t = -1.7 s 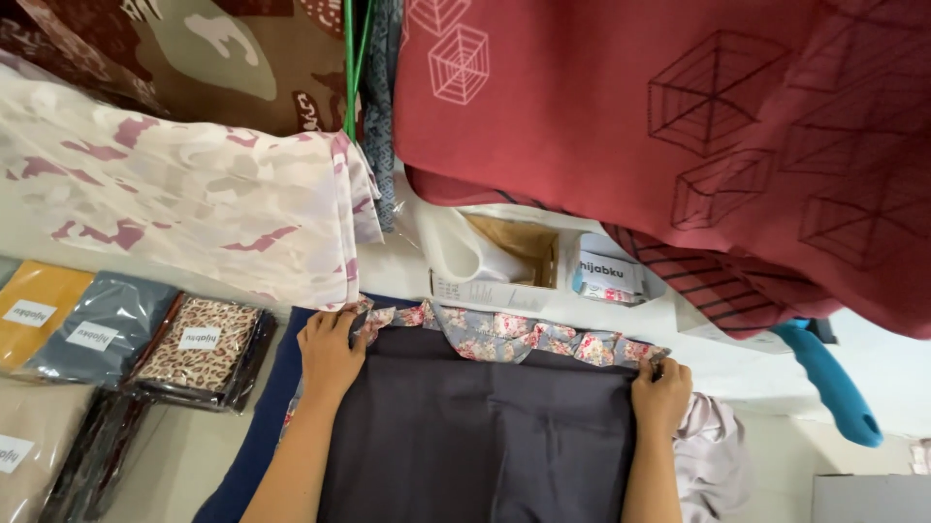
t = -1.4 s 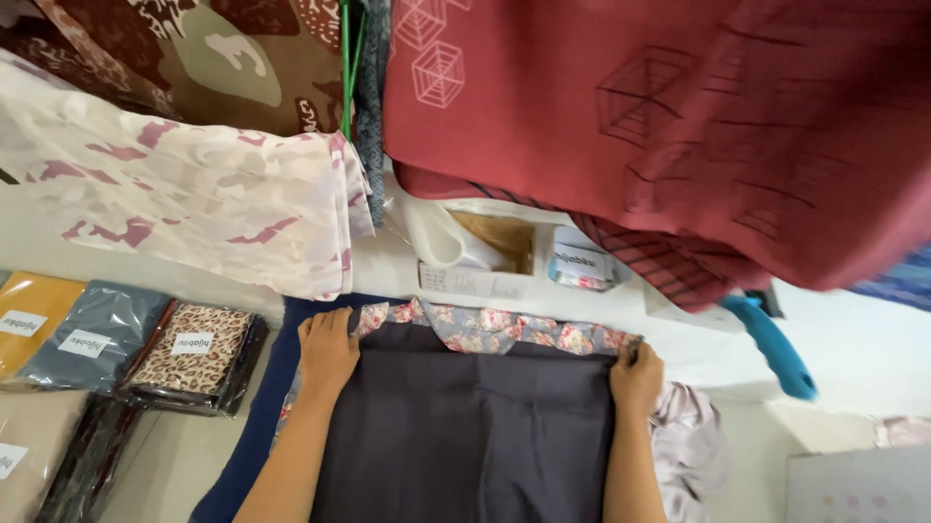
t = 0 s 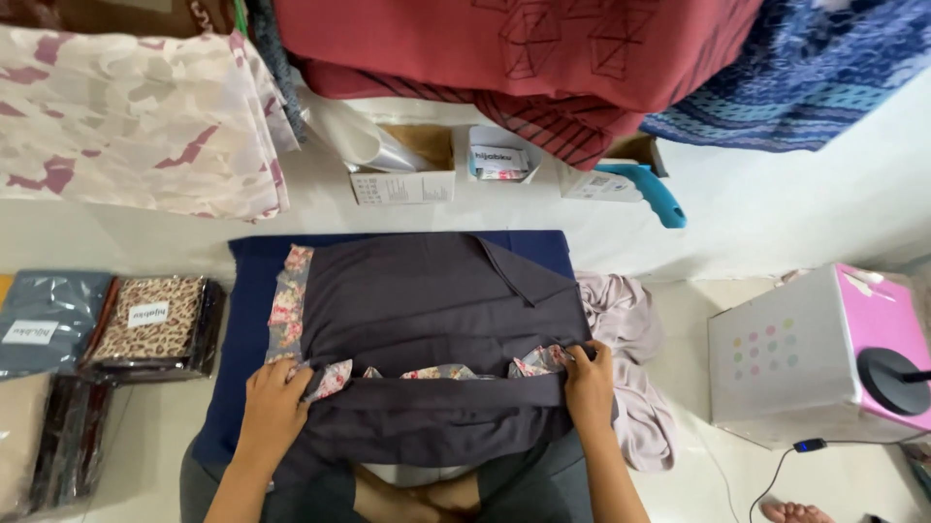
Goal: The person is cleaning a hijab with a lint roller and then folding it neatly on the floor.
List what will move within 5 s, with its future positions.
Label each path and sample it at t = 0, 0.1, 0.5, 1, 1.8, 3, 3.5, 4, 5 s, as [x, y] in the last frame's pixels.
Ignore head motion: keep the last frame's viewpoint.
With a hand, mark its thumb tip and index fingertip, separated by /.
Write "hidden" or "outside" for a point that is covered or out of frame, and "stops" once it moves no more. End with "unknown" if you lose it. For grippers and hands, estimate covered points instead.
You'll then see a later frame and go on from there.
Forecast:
dark grey hijab with floral ruffle trim: [429, 356] [431, 352] [454, 419] [429, 412] [426, 378] [426, 375] [429, 384] [437, 393] [430, 392]
left hand: [302, 405]/[312, 372] [296, 408]/[308, 377] [237, 471]/[259, 422] [259, 369]/[256, 349] [294, 301]/[282, 295] [257, 319]/[223, 309] [274, 449]/[260, 461] [282, 478]/[289, 466] [252, 471]/[262, 476]
right hand: [568, 363]/[568, 349] [565, 359]/[567, 348] [659, 414]/[679, 422] [618, 324]/[625, 333] [544, 260]/[555, 267] [570, 306]/[582, 305] [616, 409]/[620, 423] outside [630, 445]/[632, 417]

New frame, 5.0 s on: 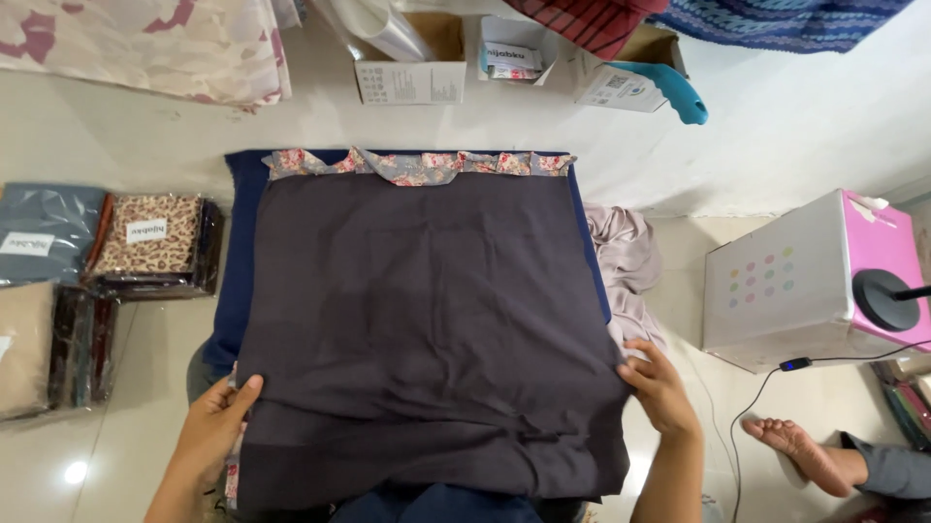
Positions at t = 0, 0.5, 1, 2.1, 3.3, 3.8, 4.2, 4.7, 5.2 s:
dark grey hijab with floral ruffle trim: [426, 327] [430, 326] [431, 328] [415, 288] stops
blue-handled lint roller: [666, 80] [666, 80] [666, 80] [666, 80] [666, 80] [666, 80] [667, 74] [495, 275] [484, 234]
left hand: [254, 382]/[264, 389] [247, 385]/[250, 392] [252, 367]/[255, 366] [341, 270]/[330, 240] [407, 207]/[401, 180] [332, 230]/[326, 202] [294, 263]/[276, 231] stops
right hand: [623, 369]/[627, 344] [616, 381]/[615, 361] [611, 384]/[608, 366] [483, 271]/[486, 245] [499, 200]/[501, 180] [741, 146]/[706, 145] [665, 105]/[686, 90] [505, 314]/[511, 286] [491, 274]/[499, 242]

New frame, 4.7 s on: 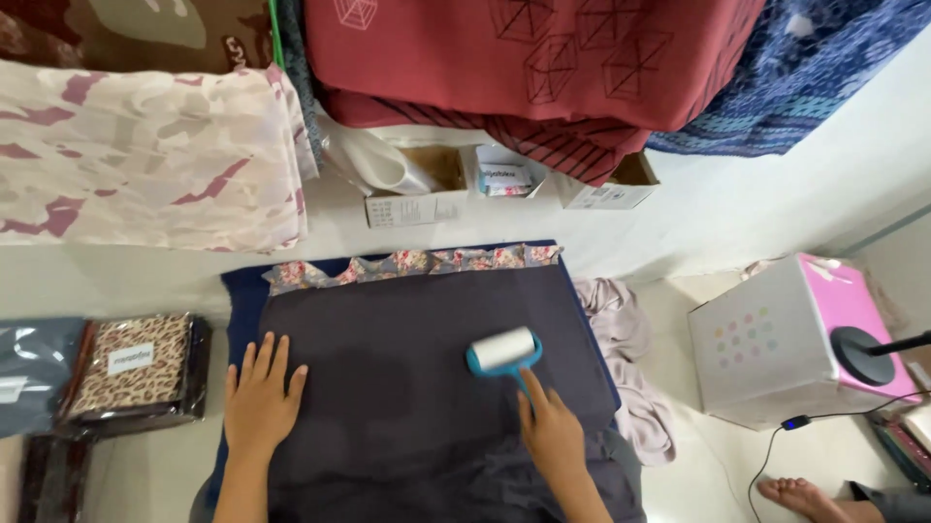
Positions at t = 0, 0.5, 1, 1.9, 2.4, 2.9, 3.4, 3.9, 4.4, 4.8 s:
blue-handled lint roller: [511, 366] [493, 324] [524, 323] [574, 319] [589, 352] [483, 381] [445, 327] [444, 344] [383, 337] [442, 387]
left hand: [303, 372]/[280, 341] [302, 374]/[280, 343] [300, 380]/[277, 350] [302, 378]/[280, 347] [301, 376]/[278, 345] [302, 365]/[279, 334] [307, 355]/[287, 330] [312, 348]/[299, 327] [299, 350]/[285, 325] [284, 345]/[279, 321]
right hand: [523, 400]/[525, 370] [501, 357]/[505, 325] [530, 357]/[537, 328] [580, 352]/[585, 325] [597, 395]/[602, 362] [504, 417]/[499, 382] [462, 359]/[459, 331] [475, 371]/[465, 348] [410, 372]/[404, 341] [475, 420]/[461, 393]

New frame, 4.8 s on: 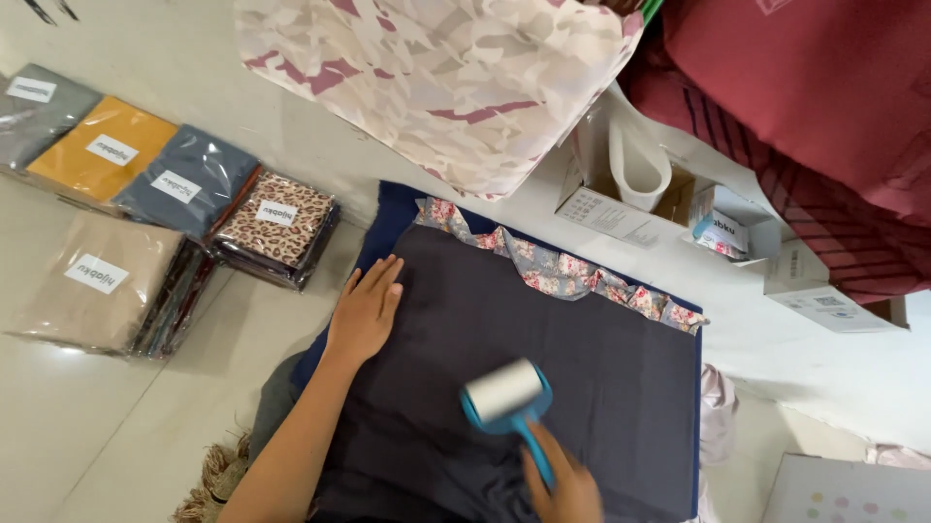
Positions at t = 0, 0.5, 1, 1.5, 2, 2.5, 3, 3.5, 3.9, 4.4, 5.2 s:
blue-handled lint roller: [514, 413] [447, 283] [554, 444] [439, 373] [535, 440] [456, 304] [573, 464] [566, 305] [576, 516] [640, 341] [715, 394]
left hand: [397, 287]/[401, 260] [343, 273]/[372, 246] [331, 273]/[368, 256] [314, 276]/[362, 259] [373, 301]/[393, 291] [389, 298]/[389, 290] [394, 306]/[393, 296] [388, 303]/[388, 294] [385, 303]/[385, 292] [376, 303]/[376, 290] [369, 300]/[366, 289]
right hand: [522, 459]/[524, 426] [457, 314]/[459, 279] [583, 473]/[572, 437] [467, 397]/[455, 361] [545, 485]/[551, 449] [459, 339]/[461, 310] [553, 507]/[568, 474] [543, 331]/[554, 303] outside/[581, 520] [599, 361]/[618, 333] [658, 409]/[682, 384]

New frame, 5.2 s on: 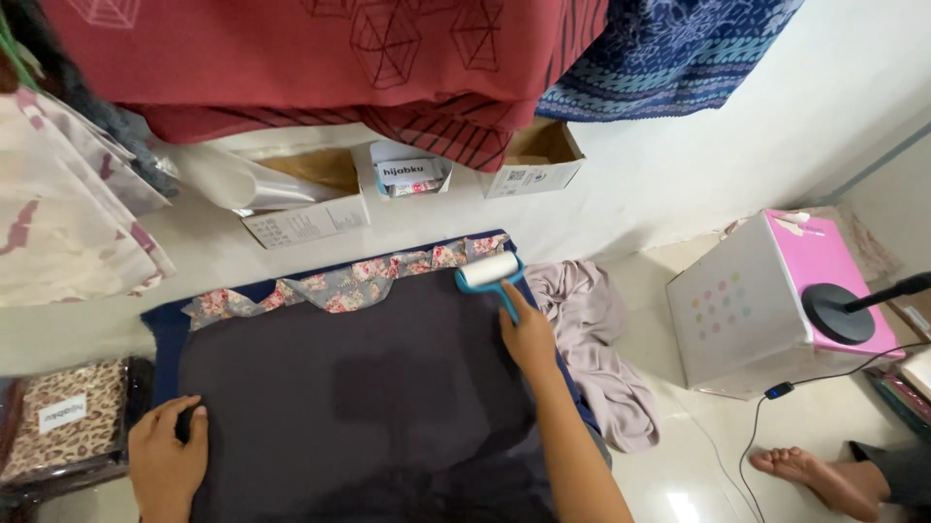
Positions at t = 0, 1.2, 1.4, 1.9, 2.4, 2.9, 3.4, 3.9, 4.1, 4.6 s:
dark grey hijab with floral ruffle trim: [367, 421] [367, 421] [367, 421] [367, 421] [392, 452] [389, 461] [391, 467] [374, 469] [380, 429] [370, 353]
blue-handled lint roller: [495, 282] [624, 134] [580, 174] [564, 158] stops
right hand: [506, 316]/[508, 284] [621, 168]/[621, 131] [596, 163]/[581, 155] [618, 399]/[611, 398] [579, 414]/[578, 415] [591, 419]/[581, 413] [607, 445]/[607, 448] [616, 276]/[616, 272] [575, 214]/[572, 214] [514, 236]/[517, 242]

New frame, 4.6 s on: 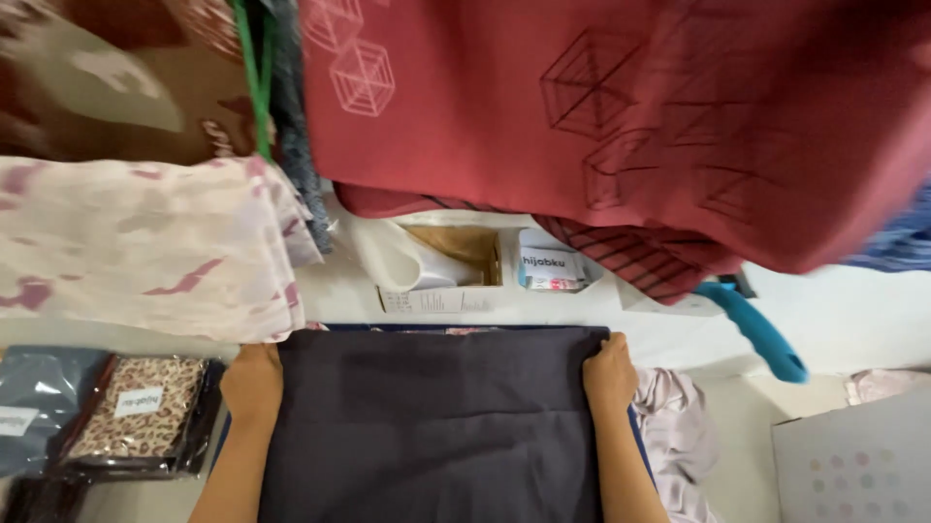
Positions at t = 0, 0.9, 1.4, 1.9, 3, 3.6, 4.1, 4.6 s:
dark grey hijab with floral ruffle trim: [436, 429] [439, 472] [439, 472] [438, 474] [445, 482] [446, 493] [443, 489] [449, 519]
left hand: [270, 341]/[259, 360] [434, 384]/[431, 350] [402, 391]/[394, 356] [244, 459]/[233, 445] outside outside outside outside
right hand: [608, 340]/[609, 346] [471, 375]/[470, 344] [470, 394]/[478, 360] [639, 451]/[649, 441] outside outside outside outside

